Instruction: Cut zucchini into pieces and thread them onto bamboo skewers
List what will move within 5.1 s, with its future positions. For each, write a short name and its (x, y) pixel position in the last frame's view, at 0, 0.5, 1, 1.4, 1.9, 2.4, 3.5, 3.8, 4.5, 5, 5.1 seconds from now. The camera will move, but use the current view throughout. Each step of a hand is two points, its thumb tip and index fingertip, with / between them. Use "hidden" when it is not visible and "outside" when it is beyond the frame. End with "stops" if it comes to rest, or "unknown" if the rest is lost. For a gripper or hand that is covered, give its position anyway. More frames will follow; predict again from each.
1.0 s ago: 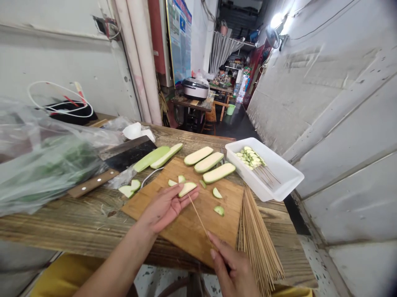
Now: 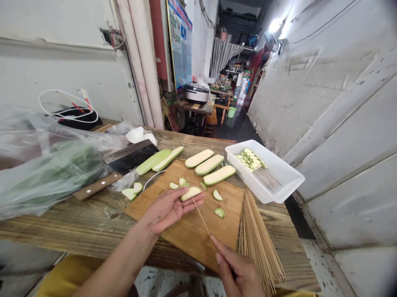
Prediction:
bamboo skewer: (203, 220) (204, 221) (207, 221) (207, 212) (207, 212) (207, 213) (205, 213) (204, 212) (209, 215) hidden hidden
half-moon zucchini slice: (191, 193) (193, 194) (197, 192) (203, 186) (204, 187) (205, 190) (203, 192) (204, 192) (211, 204) (215, 215) (216, 216)
left hand: (189, 190)/(193, 188) (191, 190)/(197, 188) (196, 189)/(198, 186) (198, 182)/(201, 178) (200, 183)/(202, 184) (201, 187)/(202, 187) (202, 186)/(207, 187) (202, 187)/(207, 188) (211, 196)/(214, 198) (215, 203)/(220, 207) (217, 206)/(224, 210)
right hand: (217, 261)/(209, 238) (218, 260)/(208, 239) (216, 246)/(206, 231) (212, 232)/(204, 220) (212, 233)/(203, 222) (210, 229)/(201, 220) (206, 226)/(197, 220) (206, 225)/(197, 218) (208, 218)/(199, 227) (212, 225)/(204, 233) (213, 225)/(206, 234)

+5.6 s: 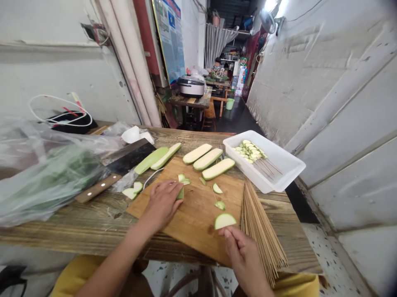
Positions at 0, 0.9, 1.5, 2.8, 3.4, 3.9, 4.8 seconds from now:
bamboo skewer: hidden (193, 213) (195, 214) (197, 214) (199, 211) (199, 212) (203, 209)
half-moon zucchini slice: (225, 221) (206, 234) (204, 230) (205, 231) (207, 228) (206, 228) (207, 220)
half-moon zucchini slice: hidden (179, 181) (183, 186) (185, 187) (192, 189) (194, 189) (200, 197)
left hand: (180, 198)/(183, 185) (172, 181)/(186, 176) (179, 183)/(190, 177) (182, 184)/(190, 179) (189, 185)/(197, 180) (192, 182)/(198, 182) (200, 190)/(206, 191)
right hand: (226, 233)/(218, 241) (208, 246)/(201, 259) (206, 241)/(200, 254) (207, 242)/(201, 255) (208, 238)/(202, 251) (207, 239)/(199, 251) (209, 231)/(203, 243)

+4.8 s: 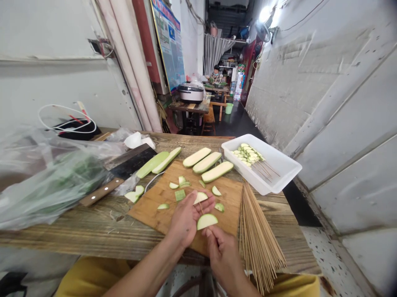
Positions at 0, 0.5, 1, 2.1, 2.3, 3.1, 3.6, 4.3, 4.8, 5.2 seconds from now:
bamboo skewer: (203, 210) (213, 212) (222, 214) (210, 205) (199, 203) (189, 208) (190, 208) (192, 209) (193, 206) (196, 204)
half-moon zucchini slice: (207, 221) (210, 217) (226, 221) (219, 226) (212, 229) (201, 231) (202, 231) (203, 230) (204, 229) (205, 227)
half-moon zucchini slice: (200, 198) (208, 207) (222, 210) (213, 215) (206, 219) (195, 220) (195, 221) (197, 220) (198, 218) (200, 216)
half-moon zucchini slice: hidden hidden hidden (184, 192) (181, 189) (182, 189) (182, 189) (186, 191) (189, 191) (193, 192)
left hand: (200, 192)/(205, 193) (209, 200)/(214, 198) (187, 202)/(187, 189) (186, 199)/(187, 186) (181, 193)/(186, 184) (179, 186)/(189, 181) (181, 186)/(190, 182) (185, 187)/(192, 184) (188, 188)/(193, 185) (191, 189)/(198, 186)
right hand: (208, 231)/(202, 243) (210, 225)/(204, 238) (230, 232)/(221, 238) (221, 235)/(213, 243) (215, 239)/(209, 252) (203, 241)/(198, 256) (204, 241)/(200, 256) (205, 239)/(199, 253) (206, 240)/(200, 252) (207, 237)/(201, 250)

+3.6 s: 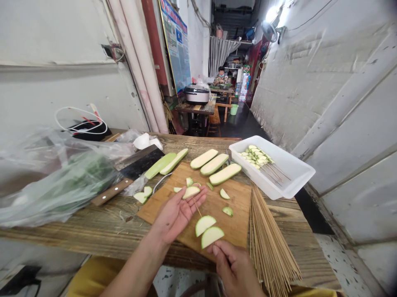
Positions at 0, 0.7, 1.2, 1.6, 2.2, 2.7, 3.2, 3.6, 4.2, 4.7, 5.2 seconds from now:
bamboo skewer: (199, 212) (201, 213) (202, 210) (205, 208) (212, 206) (209, 204) (207, 202) (205, 200) (198, 200) stops
half-moon zucchini slice: (212, 237) (213, 236) (214, 235) (215, 232) (218, 225) (233, 218) (234, 222) (221, 233) (211, 229) (213, 231) (212, 234)
half-moon zucchini slice: (205, 225) (206, 225) (207, 223) (209, 221) (213, 213) (229, 207) (229, 212) (214, 221) (205, 219) (207, 220) (206, 223)
half-moon zucchini slice: (191, 192) (195, 194) (198, 195) (203, 195) (211, 199) (225, 198) (226, 202) (210, 211) (201, 209) (202, 211) (202, 213)
half-moon zucchini slice: hidden hidden hidden hidden hidden (184, 197) (188, 193) (190, 189) (192, 189) (193, 191) (194, 192)
thin zucchini slice: hidden hidden hidden hidden hidden (189, 196) (189, 198) (214, 209) stops
left hand: (190, 189)/(199, 184) (194, 190)/(201, 187) (197, 191)/(203, 188) (200, 192)/(207, 189) (210, 195)/(217, 193) (184, 197)/(184, 187) (190, 202)/(191, 191) (193, 197)/(193, 182) (187, 188)/(196, 184) (190, 189)/(198, 183) (191, 189)/(198, 184)
right hand: (214, 247)/(210, 263) (215, 246)/(209, 260) (216, 246)/(210, 259) (218, 244)/(211, 257) (221, 234)/(213, 246) (234, 230)/(227, 238) (235, 232)/(229, 241) (225, 244)/(217, 253) (214, 239)/(209, 252) (215, 241)/(209, 253) (215, 245)/(209, 258)

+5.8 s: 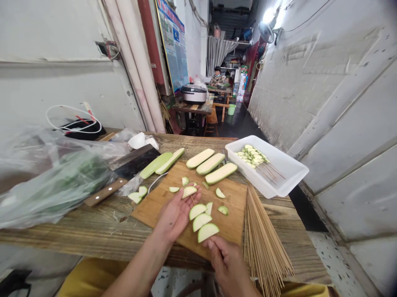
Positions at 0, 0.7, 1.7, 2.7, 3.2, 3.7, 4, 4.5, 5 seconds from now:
half-moon zucchini slice: (208, 232) (208, 232) (209, 228) (262, 190) (250, 158) (253, 161) hidden hidden hidden
half-moon zucchini slice: (202, 222) (202, 222) (203, 217) (255, 180) (247, 154) (249, 158) hidden hidden hidden
half-moon zucchini slice: (197, 211) (197, 212) (200, 207) (252, 171) (244, 151) (245, 155) hidden hidden hidden
half-moon zucchini slice: (189, 191) (192, 193) (197, 195) (248, 162) (242, 148) (243, 151) hidden hidden hidden
thin zucchini slice: (209, 208) (209, 208) (209, 208) (209, 208) (209, 208) (209, 208) (209, 208) (202, 203) (187, 196)
left hand: (186, 189)/(194, 184) (188, 190)/(195, 186) (193, 192)/(202, 188) unknown
right hand: (210, 242)/(204, 254) (211, 242)/(203, 253) (211, 238)/(203, 248) (263, 201)/(257, 209) (248, 162)/(249, 158) (275, 218)/(274, 223) (273, 223)/(272, 228) (278, 223)/(276, 230) (229, 247)/(221, 237)

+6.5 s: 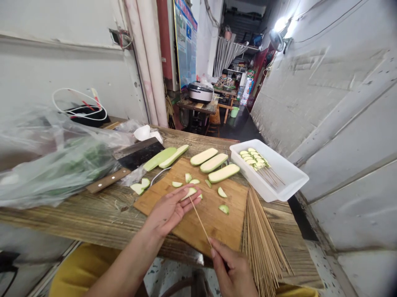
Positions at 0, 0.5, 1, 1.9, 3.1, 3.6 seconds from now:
thin zucchini slice: (189, 193) (199, 191) (207, 183) (209, 188) (212, 192) (208, 195)
bamboo skewer: (201, 222) (205, 214) (208, 205) (209, 208) stops
left hand: (189, 190)/(194, 185) (198, 189)/(203, 185) (206, 179)/(210, 176) (208, 185)/(214, 182) (210, 191)/(214, 189) (208, 185)/(217, 187)
right hand: (213, 254)/(202, 243) (211, 232)/(200, 229) (212, 223)/(201, 224) (210, 224)/(200, 223) (211, 218)/(201, 223) (214, 218)/(204, 225)

